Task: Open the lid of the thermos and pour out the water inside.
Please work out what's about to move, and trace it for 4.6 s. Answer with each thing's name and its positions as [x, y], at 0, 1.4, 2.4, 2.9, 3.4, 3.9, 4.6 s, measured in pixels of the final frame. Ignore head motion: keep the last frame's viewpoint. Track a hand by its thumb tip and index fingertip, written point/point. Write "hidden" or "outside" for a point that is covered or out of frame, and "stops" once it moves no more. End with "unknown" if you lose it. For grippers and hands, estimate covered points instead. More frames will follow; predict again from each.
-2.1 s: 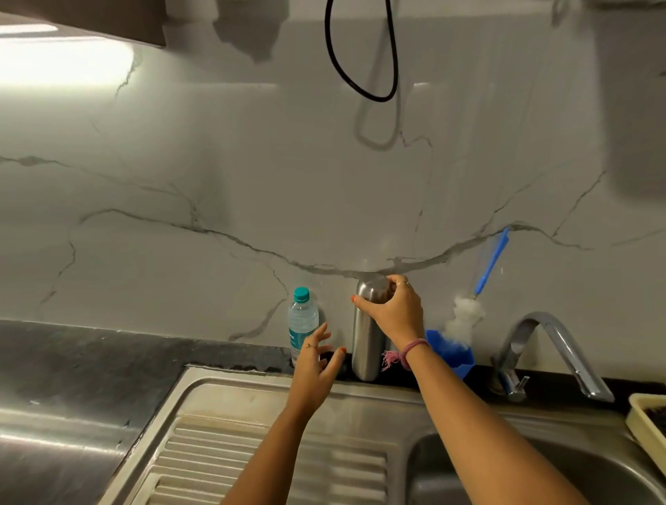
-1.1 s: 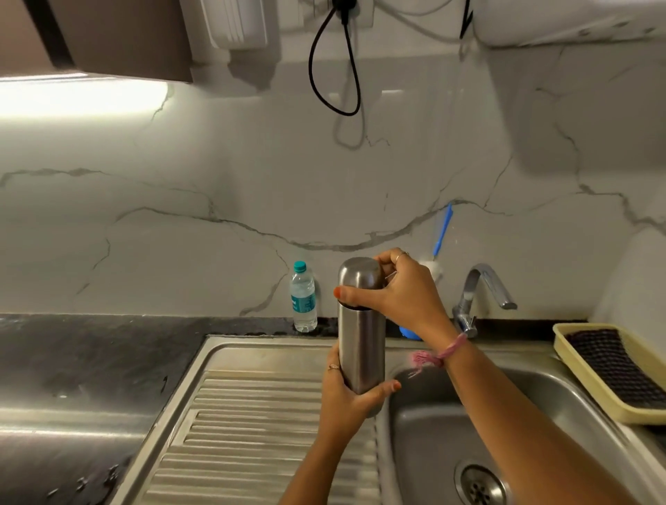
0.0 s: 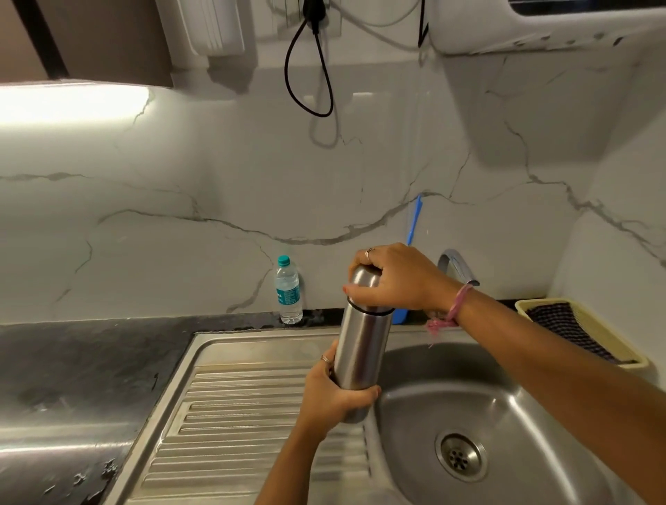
stainless steel thermos body: [361, 359] [354, 375] [299, 384] [267, 392] [264, 393] [265, 387] [271, 383]
steel thermos cup lid: [368, 286] [362, 303] [333, 288] [329, 372] [327, 386] [321, 390] [321, 390]
black thermos stopper: hidden hidden [305, 315] [270, 328] [269, 331] [274, 327] [265, 309]
left hand: [382, 398]/[356, 345] [376, 409]/[348, 357] [318, 420]/[291, 373] [285, 428]/[261, 385] [281, 430]/[256, 387] [280, 425]/[251, 376] [285, 422]/[261, 377]
right hand: [342, 287]/[351, 276] [368, 317]/[336, 281] [333, 299]/[327, 268] [326, 389]/[327, 350] [327, 405]/[328, 364] [249, 300]/[270, 321] [236, 311]/[261, 306]

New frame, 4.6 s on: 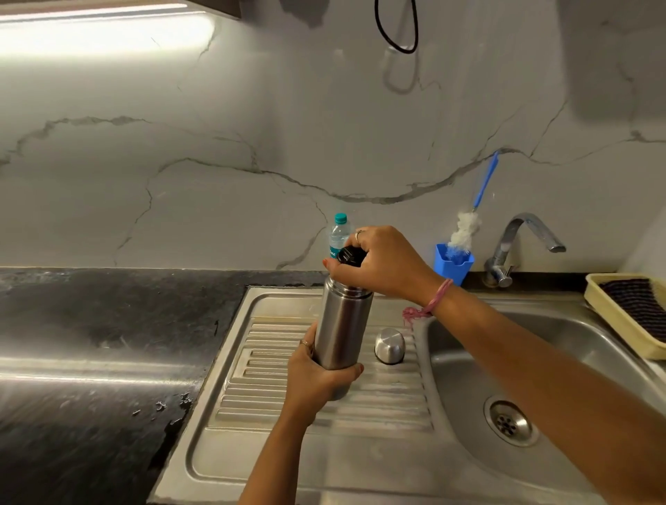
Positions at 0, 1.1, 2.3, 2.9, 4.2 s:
stainless steel thermos body: [342, 335] [348, 331] [347, 335] [349, 339] [328, 346]
black thermos stopper: [352, 259] [356, 255] [353, 261] [358, 264] [403, 352]
left hand: [360, 372]/[336, 328] [371, 368]/[345, 324] [372, 373]/[340, 326] [370, 377]/[340, 329] [355, 387]/[326, 347]
right hand: [325, 259]/[344, 256] [338, 269]/[333, 254] [338, 277]/[336, 256] [340, 283]/[348, 259] [394, 370]/[405, 345]

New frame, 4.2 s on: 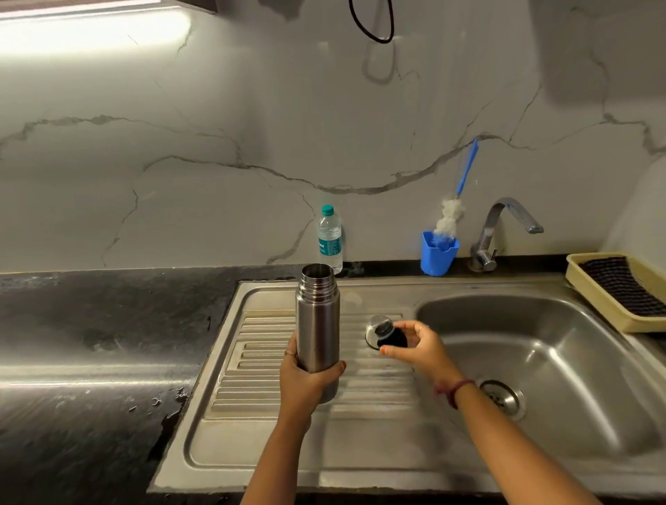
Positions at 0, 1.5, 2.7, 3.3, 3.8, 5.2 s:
stainless steel thermos body: [317, 333] [348, 327] [632, 351] [642, 349] [651, 342] [661, 306]
black thermos stopper: [391, 336] [387, 370] stops
left hand: [345, 371]/[316, 335] [376, 372]/[348, 330] [467, 380]/[464, 362] [445, 373]/[443, 360] stops
right hand: [383, 353]/[393, 329] [367, 351]/[373, 307] [601, 358]/[601, 316] [616, 368]/[598, 319] [624, 361]/[605, 311] [637, 319]/[607, 286]

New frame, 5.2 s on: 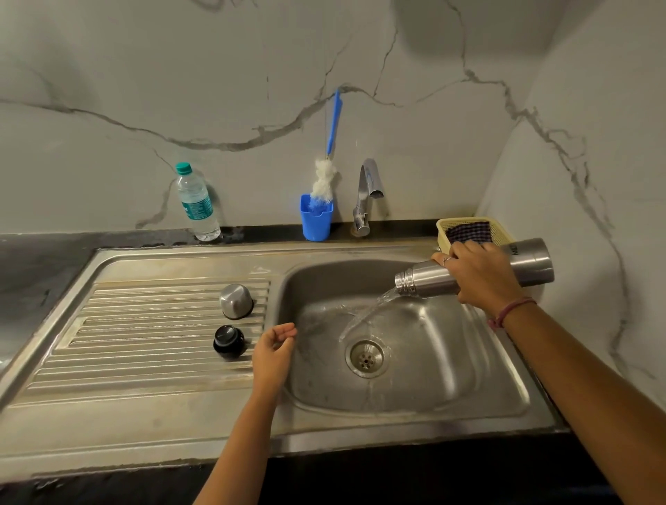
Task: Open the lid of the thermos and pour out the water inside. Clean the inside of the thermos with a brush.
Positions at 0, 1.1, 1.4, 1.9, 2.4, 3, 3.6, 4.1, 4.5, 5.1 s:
stainless steel thermos body: [475, 271] [456, 247] [451, 248] [434, 254] [413, 257] [375, 281] [333, 281] [301, 286] [299, 282] [297, 282]
left hand: [292, 340]/[293, 327] [294, 340]/[294, 329] [297, 339]/[297, 328] [291, 342]/[289, 327] [275, 330]/[275, 316] [300, 302]/[294, 287] [341, 273]/[319, 251] [314, 276]/[293, 255] stops
right hand: [456, 283]/[436, 252] [442, 269]/[418, 255] [441, 271]/[415, 258] [434, 278]/[407, 266] [410, 284]/[381, 265] [353, 298]/[371, 253] [309, 298]/[326, 264] [355, 149]/[345, 144] [349, 127]/[329, 122] [338, 124]/[334, 126]

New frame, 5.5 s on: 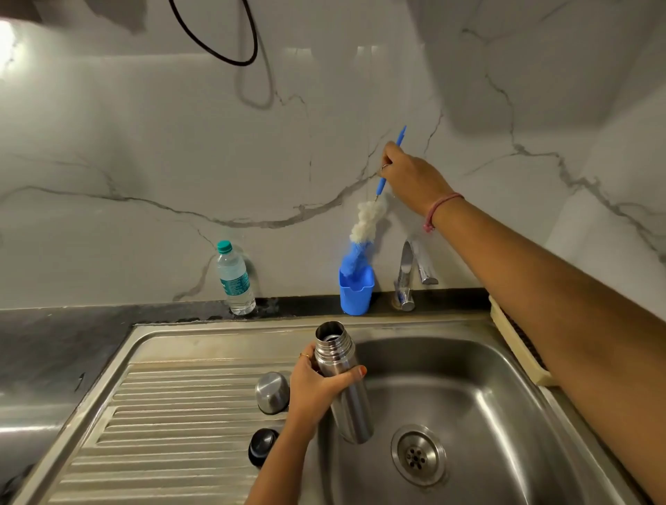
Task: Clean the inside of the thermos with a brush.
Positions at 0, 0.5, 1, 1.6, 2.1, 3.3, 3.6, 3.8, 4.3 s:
stainless steel thermos body: [344, 383] [355, 404] [370, 429] [371, 425] [374, 404] [400, 352] stops
blue and white bottle brush: [370, 211] [402, 206] [448, 262] [480, 368] [510, 380] [509, 385] [508, 389] [506, 390] [497, 390]
left hand: [362, 378]/[335, 348] [376, 396]/[345, 361] [393, 421]/[357, 382] [393, 423]/[361, 378] [396, 403]/[371, 359] [428, 351]/[410, 285] [429, 351]/[408, 285] [431, 350]/[404, 285] [427, 352]/[402, 291]
right hand: [395, 165]/[387, 165] [476, 173]/[475, 188] [538, 256]/[537, 255] [532, 401]/[522, 370] [554, 415]/[542, 401] [532, 408]/[521, 402] [532, 411]/[521, 404] [531, 412]/[520, 405] [522, 413]/[513, 406]

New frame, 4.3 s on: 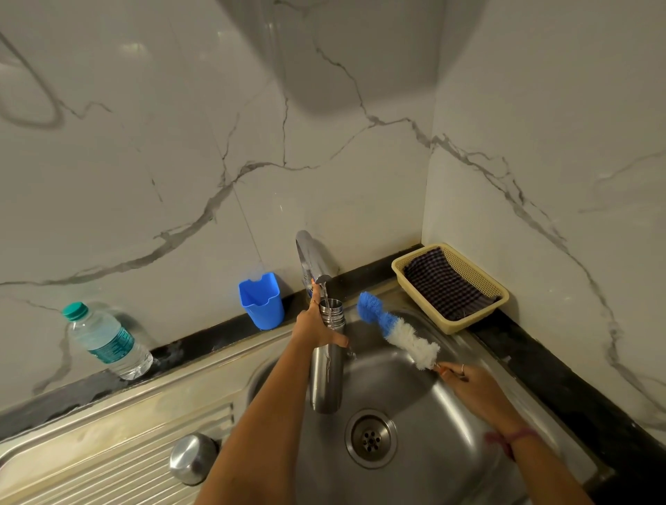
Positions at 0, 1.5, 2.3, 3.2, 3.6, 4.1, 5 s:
stainless steel thermos body: [328, 356] [325, 376] [314, 386] [310, 381] [309, 383] [315, 378] [313, 393]
blue and white bottle brush: [420, 351] [420, 348] [407, 313] [400, 294] [398, 299] [368, 309] [356, 318]
left hand: [350, 341]/[313, 287] [345, 371]/[308, 307] [336, 385]/[323, 344] [333, 378]/[321, 337] [337, 377]/[324, 333] [343, 372]/[335, 334] [340, 385]/[329, 344]
right hand: [442, 368]/[434, 363] [446, 364]/[436, 362] [439, 302]/[424, 302] [422, 275]/[413, 281] [419, 283]/[411, 288] [414, 279]/[385, 290] [367, 302]/[363, 306]

